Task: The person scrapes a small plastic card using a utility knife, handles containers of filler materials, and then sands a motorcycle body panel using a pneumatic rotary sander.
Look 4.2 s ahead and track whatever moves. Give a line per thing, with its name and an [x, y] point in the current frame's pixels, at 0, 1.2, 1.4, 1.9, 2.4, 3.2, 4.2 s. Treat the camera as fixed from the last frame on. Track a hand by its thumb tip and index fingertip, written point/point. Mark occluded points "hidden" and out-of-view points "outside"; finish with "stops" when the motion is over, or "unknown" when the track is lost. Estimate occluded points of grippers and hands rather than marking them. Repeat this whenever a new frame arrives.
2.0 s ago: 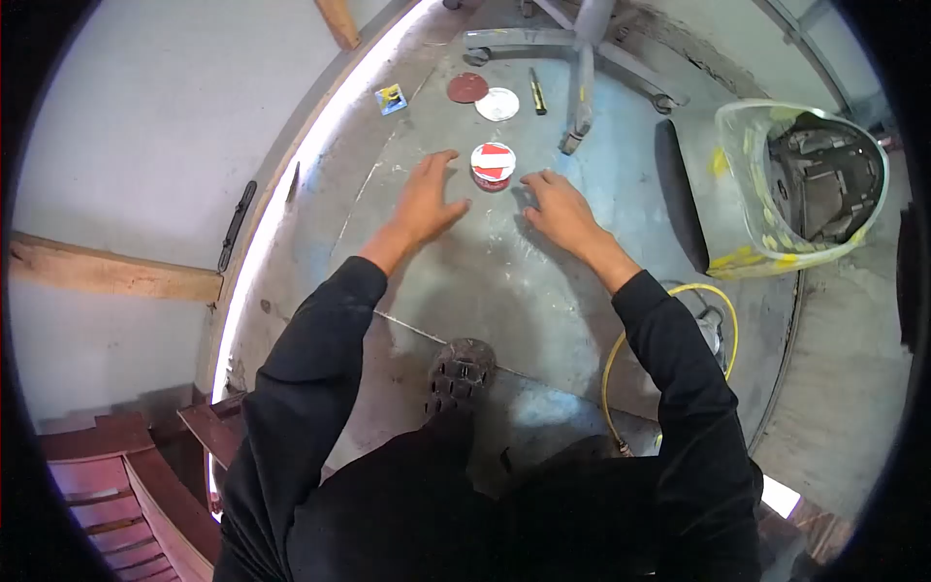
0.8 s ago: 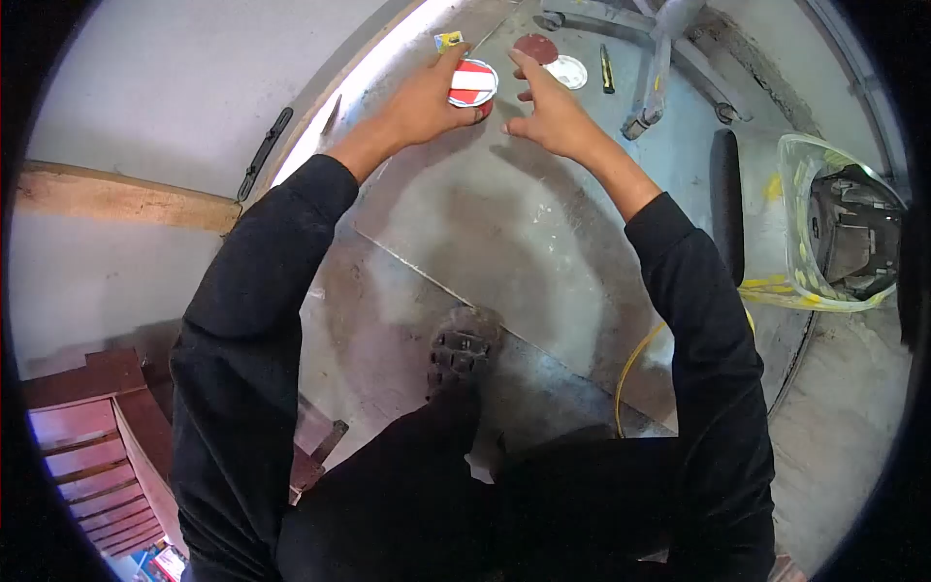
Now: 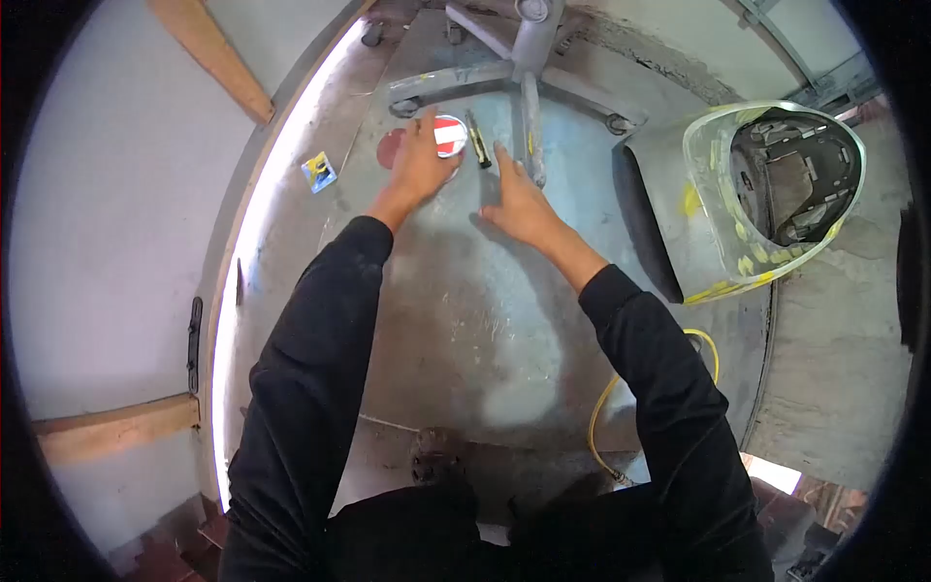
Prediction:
red filler can with white-rimmed lid: [448, 138] [440, 120] stops
small white hardener tube: [449, 134] [510, 145] [510, 145] [503, 145] [445, 111] stops
silver motorcycle body panel with yellow filler: [735, 201] [735, 201] [735, 201] [735, 201] [735, 201] [735, 201] [742, 229]
left hand: [458, 156]/[431, 106] [460, 192]/[458, 158] [494, 179]/[501, 154] [501, 163]/[504, 154] [435, 121]/[438, 109] [499, 152]/[495, 142] [725, 248]/[680, 239]
right hand: [485, 213]/[504, 144] [550, 264]/[550, 212] [552, 282]/[548, 237] [524, 202]/[522, 160] [512, 196]/[507, 164] [568, 221]/[560, 193] [716, 369]/[715, 359]

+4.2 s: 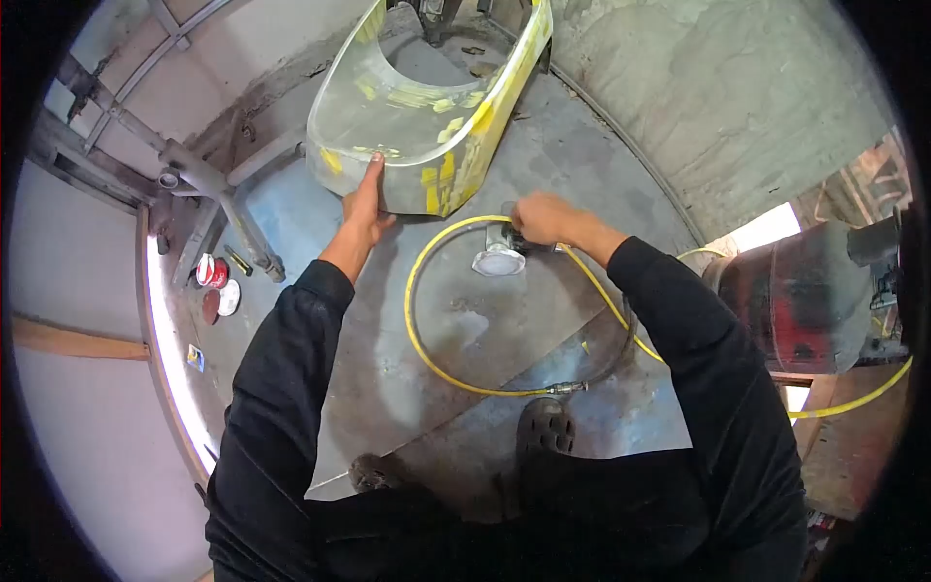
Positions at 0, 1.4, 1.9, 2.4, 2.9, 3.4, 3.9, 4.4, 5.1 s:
silver motorcycle body panel with yellow filler: [422, 109] [421, 159] [424, 162] [424, 162] [424, 162] [424, 162] [451, 118] [517, 99] [620, 100]
pneumatic rotary sander: [505, 250] [559, 178] [510, 88] outside outside [490, 76] [584, 64] [623, 54] [738, 60]
yellow air hose: [415, 276] [456, 274] [496, 338] [499, 333] [492, 319] [523, 250] stops
left hand: [381, 155]/[378, 181] [300, 217]/[277, 228] [485, 359]/[501, 336] [582, 240]/[578, 241] [578, 252]/[582, 242] [481, 151]/[470, 127] [546, 85]/[546, 95] [553, 103]/[547, 121] [639, 32]/[622, 3]
right hand: [528, 228]/[524, 221] [564, 212]/[561, 183] [513, 97]/[526, 97] outside [430, 1]/outside [498, 93]/[533, 76] [593, 81]/[613, 77] [630, 70]/[641, 72] [737, 68]/[734, 71]

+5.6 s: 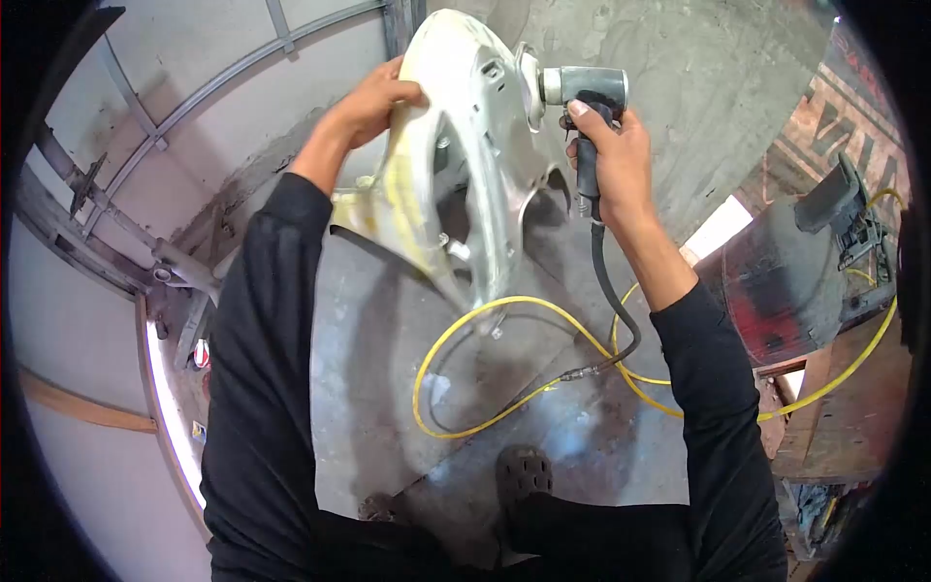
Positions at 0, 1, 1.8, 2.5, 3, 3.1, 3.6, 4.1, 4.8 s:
silver motorcycle body panel with yellow filler: [451, 167] [312, 235] [288, 253] [273, 255] [281, 260] [283, 261] [293, 251] [304, 252] [308, 250]
pneumatic rotary sander: [579, 92] [454, 169] [395, 232] [361, 220] [386, 226] [372, 211] [375, 226] [406, 235] [454, 205]
yellow air hose: [463, 320] [483, 420] [487, 465] [466, 448] [478, 451] [464, 430] [458, 423] [472, 444] [480, 449]
left hand: [427, 101]/[438, 72] [295, 96]/[273, 97] [244, 123]/[233, 131] [241, 126]/[235, 130] [240, 124]/[235, 128] [240, 124]/[235, 131] [242, 123]/[235, 131] [253, 134]/[242, 121] [416, 353]/[429, 294]
right hand: [571, 108]/[581, 112] [444, 193]/[458, 180] [392, 256]/[419, 223] [356, 245]/[383, 209] [381, 245]/[405, 208] [369, 234]/[396, 198] [373, 248]/[396, 210] [402, 255]/[419, 222] [446, 219]/[456, 207]

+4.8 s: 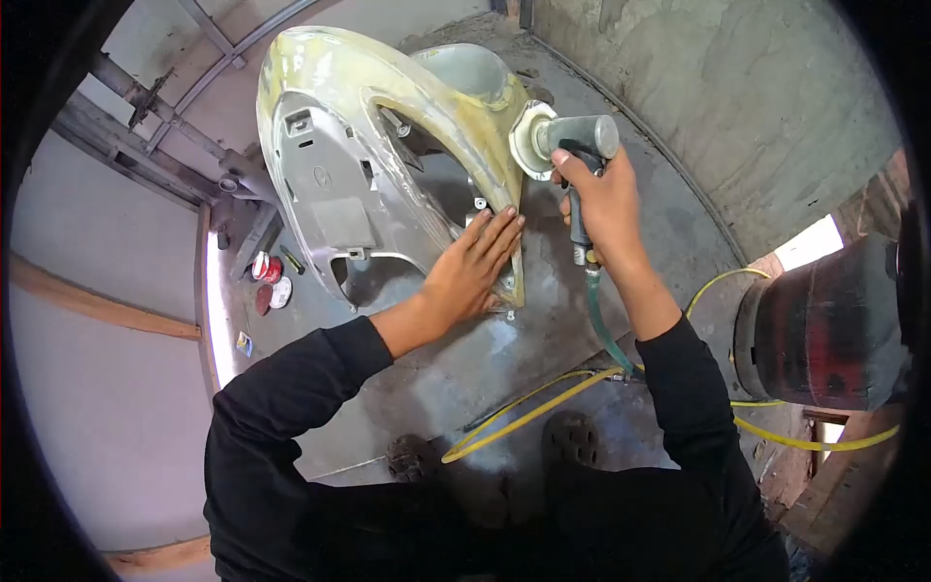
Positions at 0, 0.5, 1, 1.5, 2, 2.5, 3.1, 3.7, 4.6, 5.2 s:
silver motorcycle body panel with yellow filler: [393, 160] [380, 146] [381, 166] [373, 176] [372, 176] [368, 168] [368, 163] [359, 160] [355, 160] [352, 157]
pneumatic rotary sander: [567, 141] [507, 181] [473, 223] [463, 220] [450, 206] [433, 184] [433, 180] [403, 148] [394, 132] [399, 133]
yellow air hose: [531, 413] [522, 426] [540, 397] [508, 336] [499, 332] [493, 330] [491, 331] [482, 324] [481, 318] [479, 316]
left hand: [491, 297]/[518, 236] [426, 243]/[417, 208] [410, 180]/[391, 173] [403, 176]/[393, 171] [404, 175]/[394, 170] [406, 178]/[393, 169] [405, 185]/[397, 166] [408, 188]/[400, 166] [409, 187]/[401, 169] [414, 190]/[404, 175]
right hand: [558, 154]/[568, 145] [510, 218]/[522, 157] [502, 261]/[471, 215] [494, 249]/[462, 207] [481, 240]/[447, 190] [462, 221]/[430, 171] [462, 214]/[429, 157] [439, 184]/[404, 125] [425, 169]/[396, 113] [428, 171]/[400, 112]

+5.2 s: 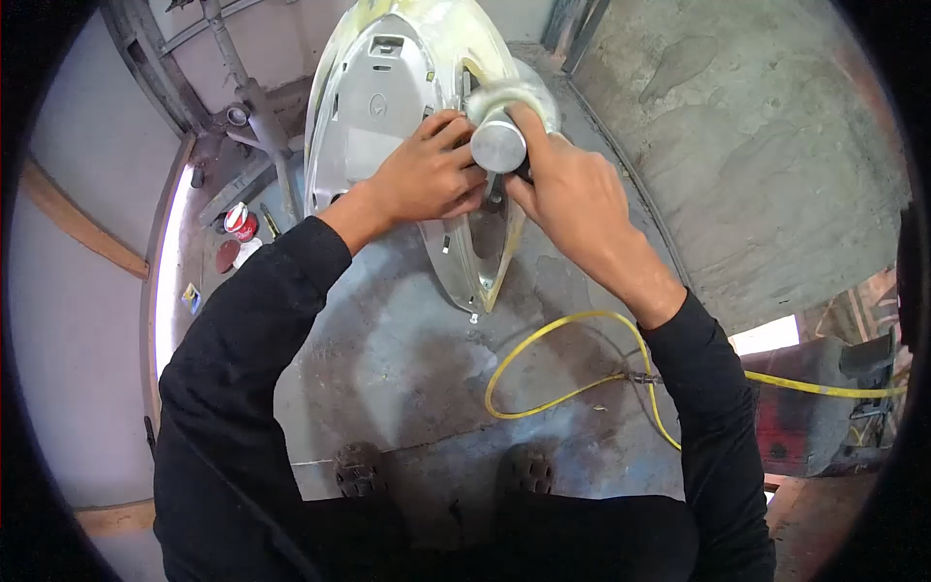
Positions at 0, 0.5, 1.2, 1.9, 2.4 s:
pneumatic rotary sander: [503, 132] [522, 129] [514, 120] [520, 81] [511, 84]
left hand: [476, 192]/[474, 175] [441, 94]/[435, 51] outside outside outside
right hand: [513, 181]/[517, 113] [533, 174]/[537, 106] [520, 173]/[529, 99] [526, 135]/[533, 58] [519, 140]/[526, 63]

